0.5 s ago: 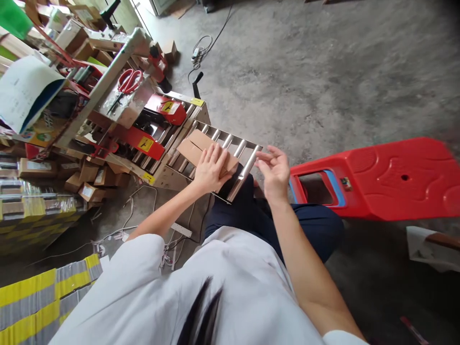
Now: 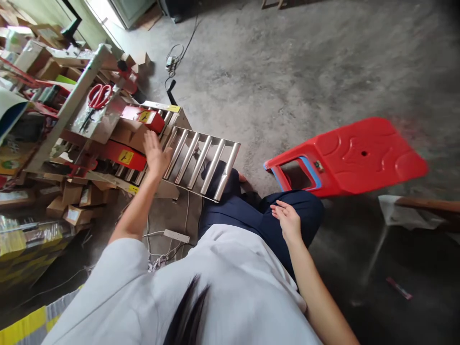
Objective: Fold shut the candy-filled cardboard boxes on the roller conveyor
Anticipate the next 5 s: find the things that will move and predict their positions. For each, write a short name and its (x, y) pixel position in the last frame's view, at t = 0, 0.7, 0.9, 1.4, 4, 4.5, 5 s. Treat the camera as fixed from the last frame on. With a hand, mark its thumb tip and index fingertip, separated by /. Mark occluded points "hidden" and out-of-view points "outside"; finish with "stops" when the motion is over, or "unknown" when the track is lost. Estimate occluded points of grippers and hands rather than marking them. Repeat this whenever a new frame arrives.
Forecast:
candy-filled cardboard box: hidden hidden hidden hidden outside (415, 244) (192, 175)
left hand: (174, 150)/(158, 132) (215, 173)/(206, 159) (214, 176)/(209, 162) (214, 176)/(209, 163) unknown
right hand: (274, 204)/(275, 201) (271, 205)/(270, 203) (274, 210)/(271, 207) (281, 196)/(278, 195) unknown

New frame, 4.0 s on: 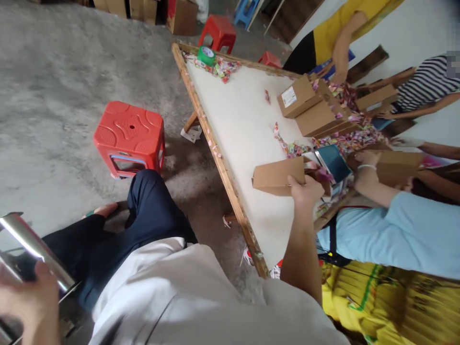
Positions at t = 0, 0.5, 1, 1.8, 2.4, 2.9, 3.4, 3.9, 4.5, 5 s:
candy-filled cardboard box: (279, 177) (152, 187) outside outside outside outside outside outside outside outside
right hand: (290, 177)/(295, 178) (155, 243)/(144, 247) outside outside outside outside outside outside outside (39, 286)/(44, 280)

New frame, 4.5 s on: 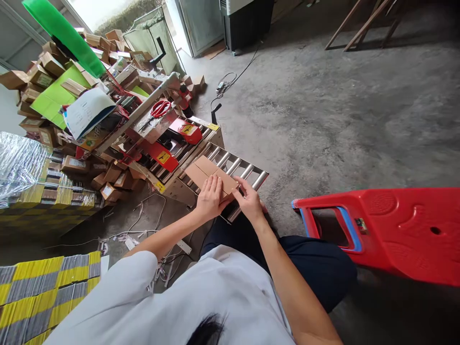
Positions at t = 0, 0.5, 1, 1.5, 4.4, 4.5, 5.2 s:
candy-filled cardboard box: (211, 180) (193, 162) (192, 160) (192, 162) hidden hidden hidden
candy-filled cardboard box: hidden hidden hidden hidden (234, 188) (220, 185) (204, 179)
left hand: (227, 198)/(221, 177) (207, 177)/(205, 163) (205, 178)/(201, 165) (201, 178)/(195, 168) unknown
right hand: (233, 189)/(232, 177) (244, 202)/(242, 199) (204, 170)/(198, 158) (201, 172)/(198, 164) (245, 217)/(244, 222) (234, 203)/(234, 210) (200, 182)/(198, 173)

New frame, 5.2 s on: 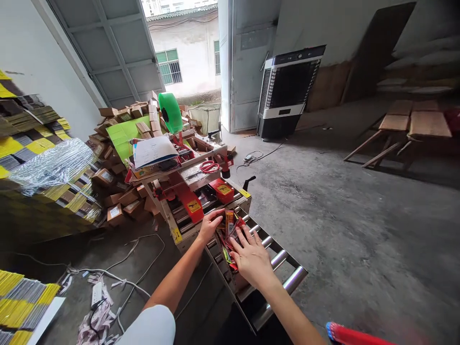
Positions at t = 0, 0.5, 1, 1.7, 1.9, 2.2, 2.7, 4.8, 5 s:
left hand: (223, 217)/(225, 210) (231, 219)/(227, 221) (235, 213)/(232, 218) (236, 215)/(236, 216) (233, 213)/(235, 212) (225, 210)/(228, 199) (255, 284)/(255, 241) outside unknown
right hand: (229, 249)/(229, 237) (229, 241)/(227, 238) (245, 235)/(239, 225) (230, 227)/(235, 230) (239, 232)/(242, 218) (223, 256)/(239, 234) (253, 280)/(263, 247) unknown

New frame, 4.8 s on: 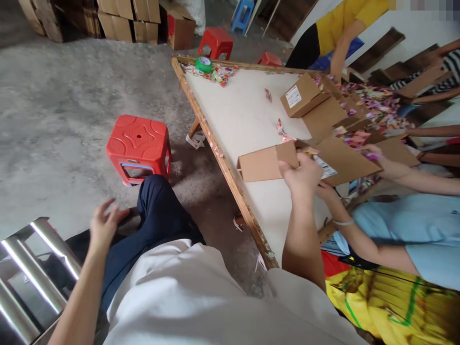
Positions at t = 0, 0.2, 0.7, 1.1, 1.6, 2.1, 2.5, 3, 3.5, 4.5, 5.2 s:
candy-filled cardboard box: (268, 163) (236, 176) (136, 198) outside outside outside outside outside outside outside outside
left hand: (134, 199)/(130, 194) (167, 181)/(178, 187) (118, 216)/(136, 219) unknown
right hand: (279, 164)/(285, 163) (250, 174)/(257, 180) (135, 247)/(134, 258) (1, 314)/(13, 319) outside outside outside outside unknown

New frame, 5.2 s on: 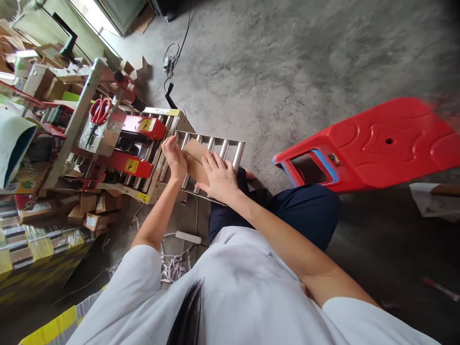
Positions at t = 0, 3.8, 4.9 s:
left hand: (180, 146)/(179, 136) (164, 165)/(163, 158) (172, 153)/(174, 154)
right hand: (196, 184)/(201, 158) (216, 180)/(211, 182) (182, 176)/(172, 163)

